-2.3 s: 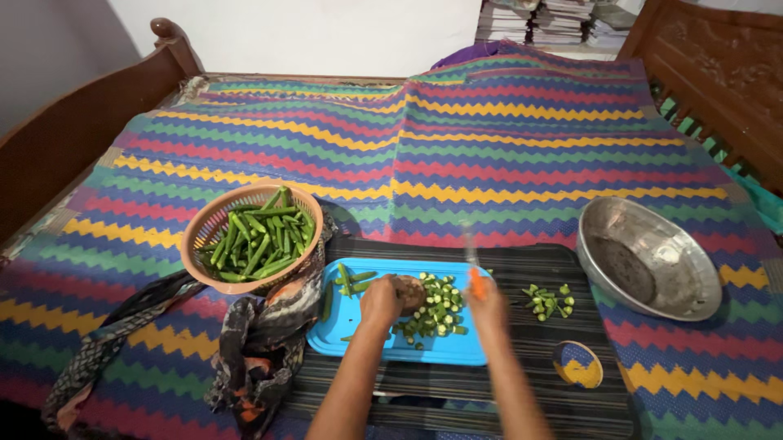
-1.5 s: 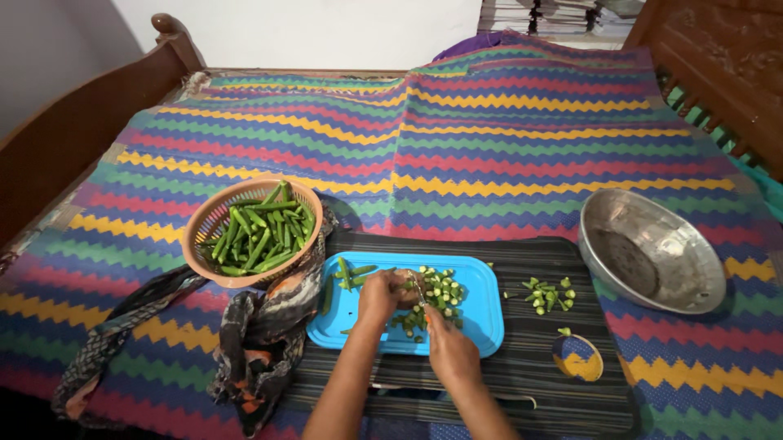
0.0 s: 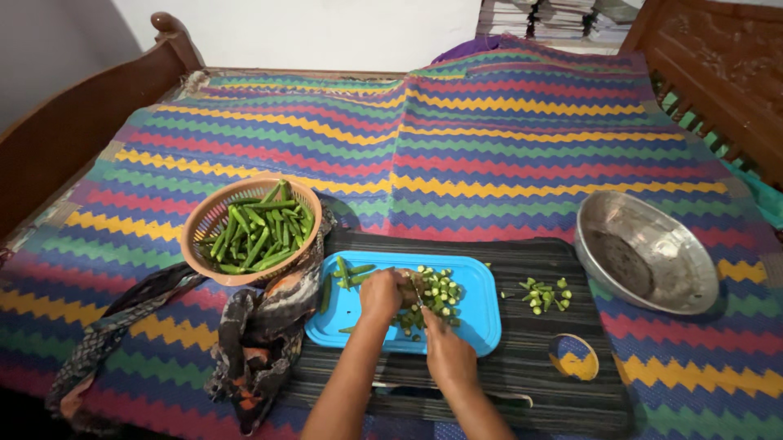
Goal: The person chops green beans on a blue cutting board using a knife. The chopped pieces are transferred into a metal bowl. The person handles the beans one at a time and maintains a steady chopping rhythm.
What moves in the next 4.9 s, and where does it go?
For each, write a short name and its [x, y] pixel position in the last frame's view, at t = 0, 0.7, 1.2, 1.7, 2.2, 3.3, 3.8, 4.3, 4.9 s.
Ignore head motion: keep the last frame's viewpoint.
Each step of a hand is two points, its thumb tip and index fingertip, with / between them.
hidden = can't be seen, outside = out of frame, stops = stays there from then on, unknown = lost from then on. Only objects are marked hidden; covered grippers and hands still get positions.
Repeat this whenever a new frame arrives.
left hand: [396, 284]/[403, 279] [400, 286]/[398, 278] [402, 286]/[404, 280] [398, 286]/[403, 281] [404, 288]/[409, 285] [410, 296]/[406, 291] [402, 290]/[405, 287] [410, 295]/[412, 291] [402, 291]/[406, 287]
right hand: [427, 332]/[425, 308] [438, 344]/[433, 314] [426, 327]/[423, 302] [437, 343]/[427, 311] [430, 331]/[429, 307] [431, 328]/[431, 306] [427, 315]/[420, 293] [433, 330]/[432, 307] [430, 332]/[421, 300]

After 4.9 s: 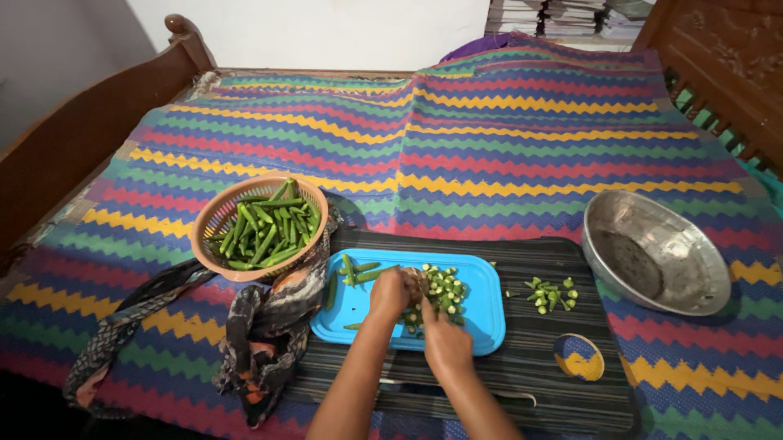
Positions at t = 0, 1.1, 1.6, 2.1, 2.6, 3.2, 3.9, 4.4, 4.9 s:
orange-handled knife: [423, 295] [423, 303] [406, 324] [421, 323] [435, 308] [417, 291] stops
green okra pod: [365, 277] [365, 277] [365, 277] [365, 277] [369, 274] [379, 285] stops
left hand: [408, 289]/[412, 286] [401, 289]/[406, 287] [506, 284]/[507, 281] [422, 246]/[424, 244] [370, 275]/[360, 267] [384, 285]/[381, 280] [377, 286]/[376, 280] [378, 288]/[377, 282] [386, 281]/[380, 258]
right hand: [435, 330]/[427, 298] [437, 338]/[427, 306] [416, 366]/[415, 356] [428, 350]/[429, 330] [443, 329]/[440, 305] [426, 310]/[426, 291] [427, 311]/[423, 290] [430, 316]/[424, 294] [430, 322]/[421, 296]

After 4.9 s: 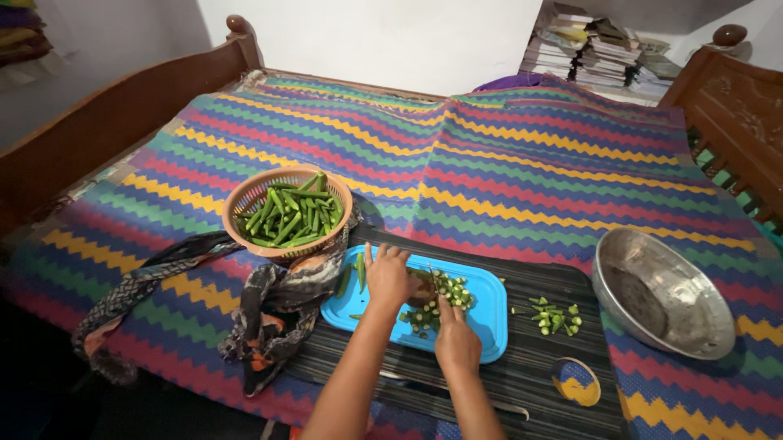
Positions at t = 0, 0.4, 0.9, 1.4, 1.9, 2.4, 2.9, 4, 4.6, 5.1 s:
orange-handled knife: [439, 293] [438, 295] [434, 294] [430, 286] [432, 302] [463, 301] [557, 328] [483, 299] [439, 302] [435, 303]
green okra pod: [414, 273] [415, 278] [412, 277] [413, 277] [421, 274] [419, 271] [429, 265] [424, 268] [418, 269] [417, 277]
left hand: [410, 279]/[407, 257] [414, 283]/[416, 278] [410, 278]/[416, 275] [411, 278]/[417, 276] [411, 279]/[417, 274] [411, 279]/[418, 276] [414, 281]/[420, 275] [419, 285]/[422, 275] stops
right hand: [446, 324]/[441, 299] [446, 314]/[444, 295] [443, 318]/[439, 299] [440, 302]/[435, 284] [442, 340]/[437, 310] [468, 322]/[466, 303] [568, 346]/[563, 332] [490, 323]/[493, 306] [446, 325]/[444, 304] [444, 336]/[439, 305]

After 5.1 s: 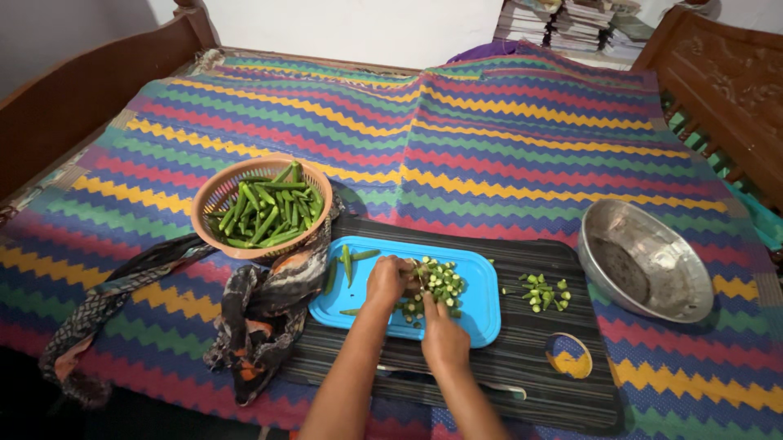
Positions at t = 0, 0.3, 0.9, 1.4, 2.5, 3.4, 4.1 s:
orange-handled knife: [425, 291] [438, 301] [428, 282] [444, 301] [440, 303] [425, 280] [432, 295]
right hand: [436, 324]/[429, 293] [445, 327]/[442, 302] [433, 306]/[430, 285] [450, 329]/[447, 300] [449, 340]/[444, 306] [431, 311]/[428, 278] [437, 325]/[436, 302]

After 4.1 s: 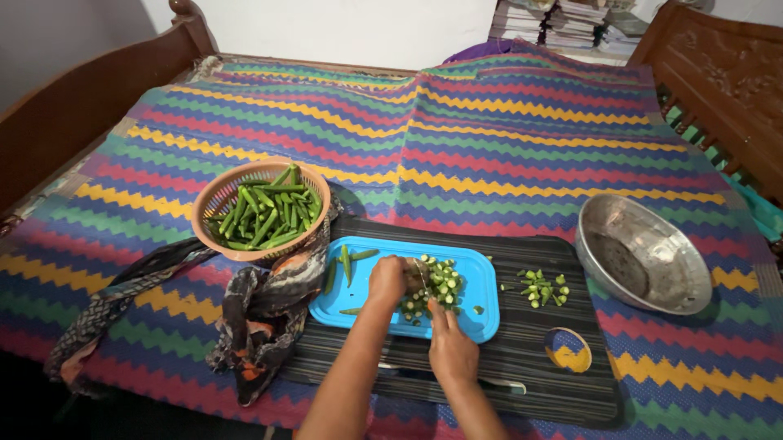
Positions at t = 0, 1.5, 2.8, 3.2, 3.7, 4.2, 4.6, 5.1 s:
orange-handled knife: [429, 295] [433, 294] [432, 292] [427, 283] [448, 300] [431, 293] [425, 282] [449, 297]
right hand: [435, 324]/[433, 301] [442, 326]/[439, 299] [438, 324]/[437, 298] [434, 318]/[431, 284] [452, 324]/[455, 302] [436, 322]/[437, 297] [431, 316]/[430, 284] [451, 320]/[453, 298]

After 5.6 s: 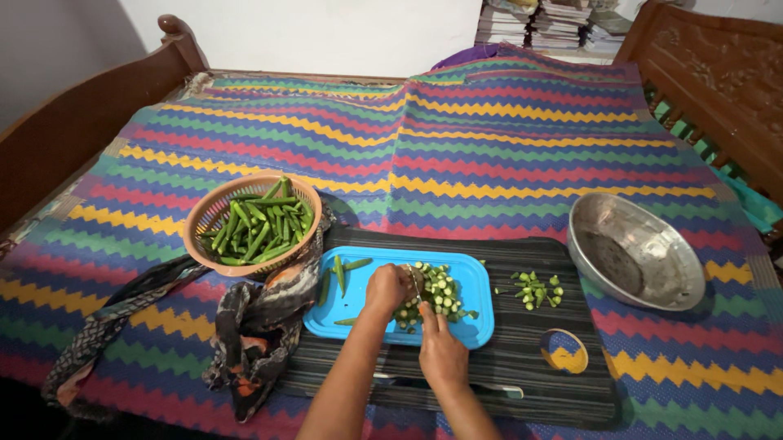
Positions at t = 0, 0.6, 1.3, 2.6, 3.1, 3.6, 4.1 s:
orange-handled knife: [421, 299] [417, 296] [449, 300] [427, 249] [525, 262] [441, 280] [431, 290]
green okra pod: [407, 281] [406, 282] [391, 276] hidden hidden hidden hidden
green okra pod: [357, 264] [357, 264] [357, 264] [357, 264] [372, 264] [388, 263] [402, 268]
left hand: [405, 286]/[407, 282] [401, 284]/[406, 282] [398, 282]/[396, 277] [414, 276]/[419, 272] [358, 265]/[354, 258] [387, 267]/[387, 259] [395, 277]/[396, 269]
right hand: [426, 328]/[425, 303] [425, 330]/[422, 299] [465, 322]/[459, 309] [421, 275]/[422, 268] [526, 283]/[530, 276] [449, 298]/[450, 285] [438, 310]/[435, 287]

